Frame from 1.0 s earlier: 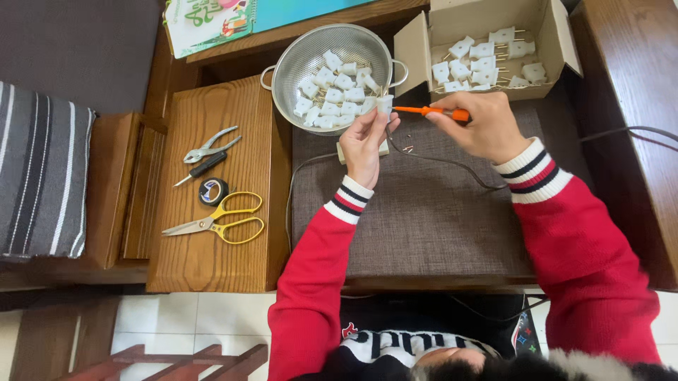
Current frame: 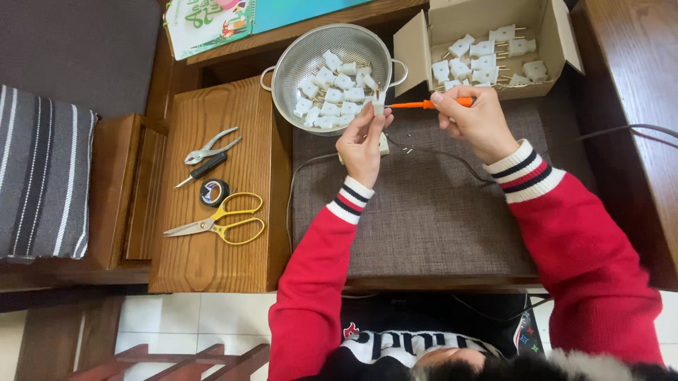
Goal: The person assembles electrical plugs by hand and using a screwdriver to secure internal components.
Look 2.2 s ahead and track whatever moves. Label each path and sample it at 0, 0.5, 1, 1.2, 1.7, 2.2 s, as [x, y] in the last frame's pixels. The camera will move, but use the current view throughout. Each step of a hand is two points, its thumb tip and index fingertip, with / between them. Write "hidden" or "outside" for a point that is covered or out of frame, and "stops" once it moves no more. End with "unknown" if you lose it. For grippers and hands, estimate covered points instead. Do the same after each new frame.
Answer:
white electrical plug: [378, 106] [381, 104] [381, 109] [367, 104] [375, 126] [377, 133]
dark electrical cable: [456, 158] [456, 158] [456, 158] [449, 158] [441, 118] [441, 121]
left hand: [382, 117]/[377, 107] [384, 116]/[373, 102] [391, 117]/[374, 93] [379, 112]/[356, 93] [388, 138]/[375, 106] [384, 144]/[377, 122]
right hand: [433, 93]/[436, 109] [446, 97]/[439, 90] [413, 137]/[412, 128] [417, 151]/[413, 146] [440, 118]/[434, 110] [421, 122]/[416, 119]

